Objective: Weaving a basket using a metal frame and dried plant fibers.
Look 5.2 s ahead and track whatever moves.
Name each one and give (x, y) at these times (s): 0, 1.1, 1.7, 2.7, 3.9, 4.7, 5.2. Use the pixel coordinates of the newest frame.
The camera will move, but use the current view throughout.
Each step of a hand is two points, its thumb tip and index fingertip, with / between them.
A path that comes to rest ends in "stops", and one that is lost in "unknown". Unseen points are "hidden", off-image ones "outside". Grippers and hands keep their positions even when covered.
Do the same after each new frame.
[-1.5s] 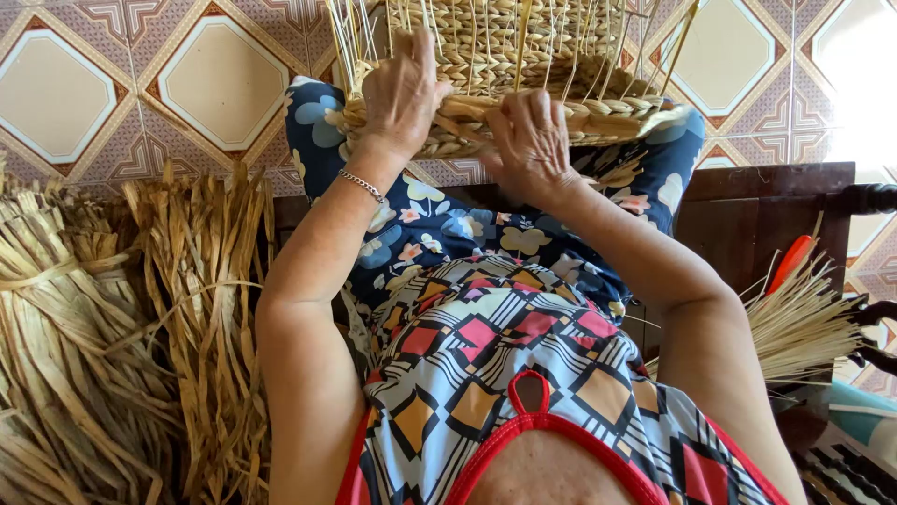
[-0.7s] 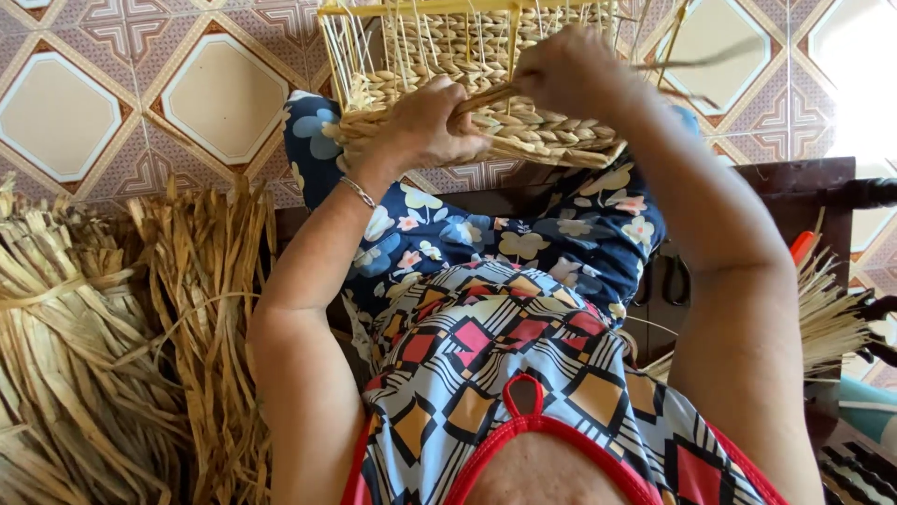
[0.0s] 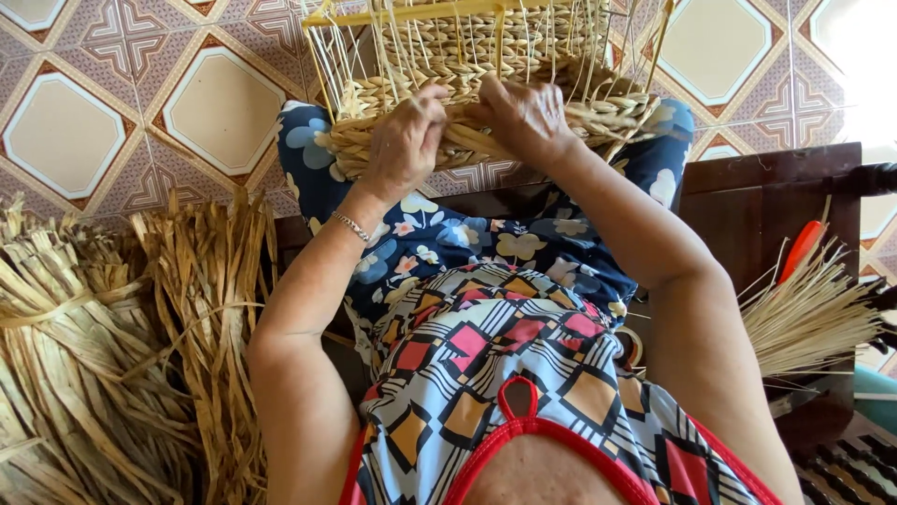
woven basket on yellow metal frame: (484, 77) (486, 86) (482, 83) (474, 81) (468, 77) (432, 91) (463, 88)
left hand: (445, 115)/(441, 118) (480, 138)/(473, 136) (453, 116)/(460, 118) (475, 87)/(487, 82) (477, 82)/(474, 82) (462, 87)/(458, 69) (235, 205)/(237, 206)
right hand: (465, 106)/(494, 101) (513, 106)/(531, 92) (480, 100)/(515, 85) (569, 114)/(562, 109) (520, 76)/(511, 46) (568, 91)/(555, 97) (627, 66)/(598, 105)

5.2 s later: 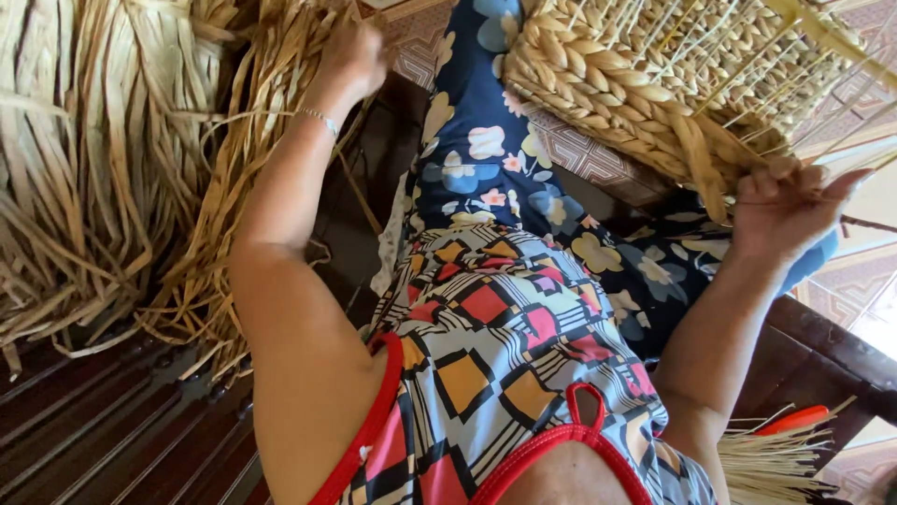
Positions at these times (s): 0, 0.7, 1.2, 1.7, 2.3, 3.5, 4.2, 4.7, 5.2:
woven basket on yellow metal frame: (680, 87) (686, 104) (752, 119) (716, 105) (743, 115) (718, 106) (711, 104) (716, 107) (692, 97)
dried plant fiber strand: (367, 56) (534, 40) (809, 172) outside (873, 246) (813, 161) (864, 244) (848, 236) (860, 233)
left hand: (384, 52)/(384, 53) (512, 55)/(503, 53) (772, 170)/(765, 162) (703, 130)/(718, 134) (708, 146)/(723, 147) (729, 176)/(720, 153) (733, 123)/(739, 132) (751, 117)/(821, 75) (743, 103)/(742, 118)
right hand: (866, 178)/(805, 195) (891, 195)/(862, 199) (849, 183)/(850, 144) outside (743, 149)/(762, 149) (869, 163)/(882, 170) (751, 174)/(784, 186) outside outside

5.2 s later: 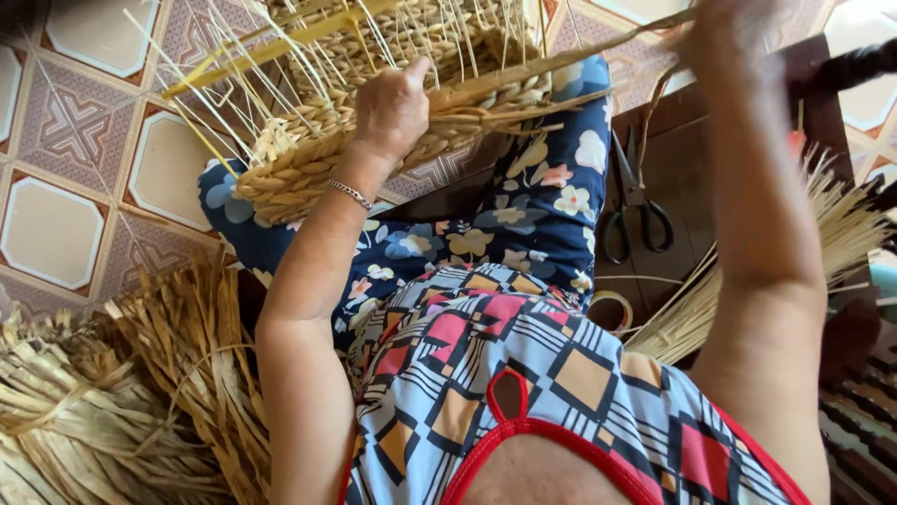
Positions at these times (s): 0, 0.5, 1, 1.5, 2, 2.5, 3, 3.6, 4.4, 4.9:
dried plant fiber strand: (561, 62) (555, 72) (571, 36) (574, 81) (584, 88) (516, 71) (506, 61) (530, 87) (496, 89) (484, 75)
left hand: (409, 70)/(422, 76) (416, 98)/(439, 72) (479, 118)/(455, 106) (444, 107)/(441, 114) (453, 70)/(430, 27) (440, 89)/(465, 76) (480, 84)/(461, 91) (451, 87)/(450, 78) (462, 76)/(468, 73) (492, 112)/(475, 98)
right hand: (621, 28)/(614, 23) (483, 125)/(480, 108) (473, 76)/(483, 78) (457, 79)/(489, 66) (475, 109)/(499, 85) (520, 66)/(531, 71) (518, 52)/(526, 54) (477, 88)/(506, 66) (510, 102)/(519, 95) (512, 58)/(521, 52)

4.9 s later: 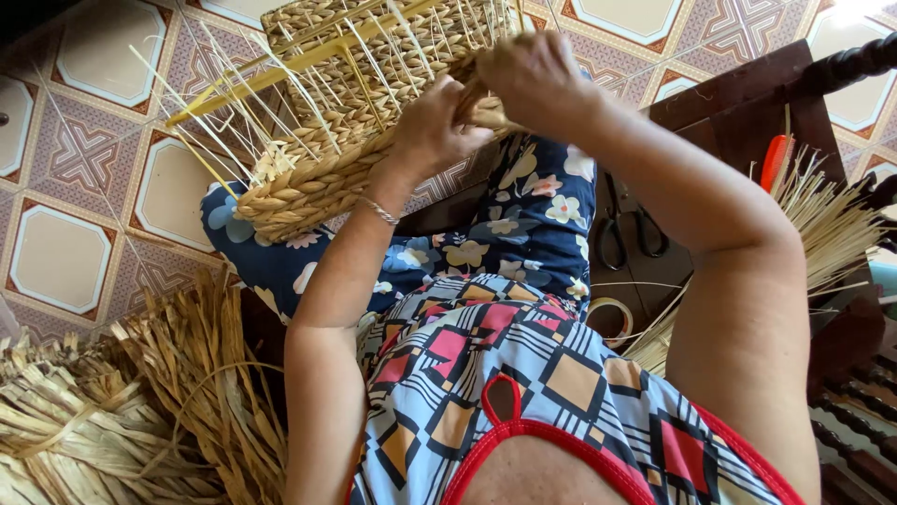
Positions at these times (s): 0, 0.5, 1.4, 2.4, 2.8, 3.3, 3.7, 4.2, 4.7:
dried plant fiber strand: (474, 93) (524, 126) (508, 126) (494, 102) (490, 90) (494, 70) (477, 87) (490, 81) (494, 82)
left hand: (482, 128)/(466, 115) (466, 103)/(464, 91) (453, 130)/(460, 123) (439, 80)/(443, 64) (448, 93)/(468, 90) (474, 83)/(464, 98) (449, 94)/(452, 107) (467, 67)/(441, 28) (463, 74)/(479, 64)
right hand: (499, 76)/(508, 70) (492, 72)/(505, 81) (474, 81)/(467, 74) (507, 96)/(528, 88) (513, 72)/(531, 68) (518, 54)/(544, 51) (466, 82)/(500, 57) (494, 95)/(512, 71) (507, 88)/(511, 82)

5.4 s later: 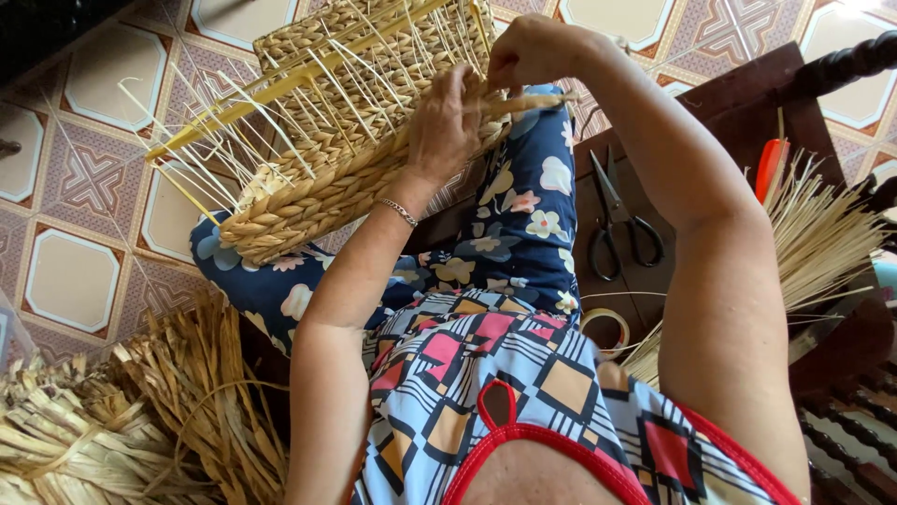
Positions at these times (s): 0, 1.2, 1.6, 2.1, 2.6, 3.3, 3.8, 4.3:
woven basket on yellow metal frame: (350, 132) (335, 104) (338, 130) (355, 128) (390, 114) (389, 116) (375, 129) (349, 139)
dried plant fiber strand: (516, 102) (494, 122) (493, 134) (498, 126) (531, 127) (526, 130) hidden hidden
dried plant fiber strand: hidden hidden hidden hidden hidden (165, 337) (254, 180) (585, 67)
left hand: (488, 99)/(465, 81) (470, 77)/(460, 74) (471, 92)/(465, 104) (466, 93)/(441, 66) (178, 281)/(172, 274) (181, 338)/(187, 342) (259, 207)/(261, 208) (480, 115)/(476, 104)
right hand: (489, 83)/(497, 81) (488, 96)/(506, 102) (486, 116)/(501, 114) (497, 107)/(513, 110) (534, 112)/(541, 112) (526, 115)/(536, 115) (531, 95)/(538, 83) (591, 70)/(569, 72)

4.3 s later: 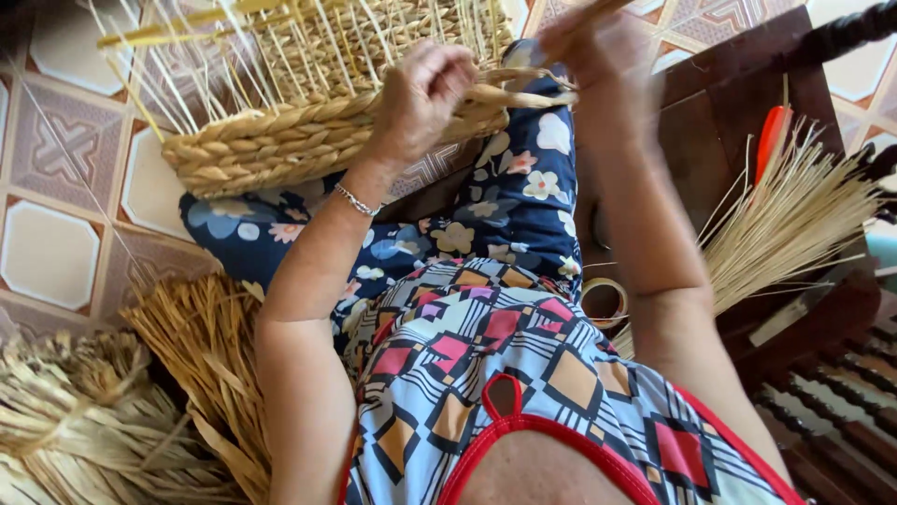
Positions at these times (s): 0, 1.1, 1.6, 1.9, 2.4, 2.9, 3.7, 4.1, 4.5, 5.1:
woven basket on yellow metal frame: (329, 95) (343, 83) (331, 82) (336, 83) (329, 82) (333, 79) (335, 60) (339, 41) (366, 71) (371, 88)
dried plant fiber strand: (589, 20) (601, 68) (522, 94) (534, 60) (516, 78) (527, 70) (486, 21) (442, 19) (440, 130) (426, 139)
left hand: (473, 74)/(469, 61) (473, 90)/(471, 95) (472, 53)/(495, 27) (482, 86)/(497, 41) (488, 45)/(482, 44) (506, 45)/(484, 60) outside/(420, 42) (302, 31)/(301, 80) (269, 126)/(272, 130) (278, 132)/(282, 124)
right hand: (596, 23)/(571, 26) (484, 76)/(508, 66) (537, 113)/(549, 88) (574, 46)/(583, 37) (511, 22)/(500, 9) (533, 22)/(533, 28) outside outside (490, 112)/(492, 118) (401, 225)/(408, 192)

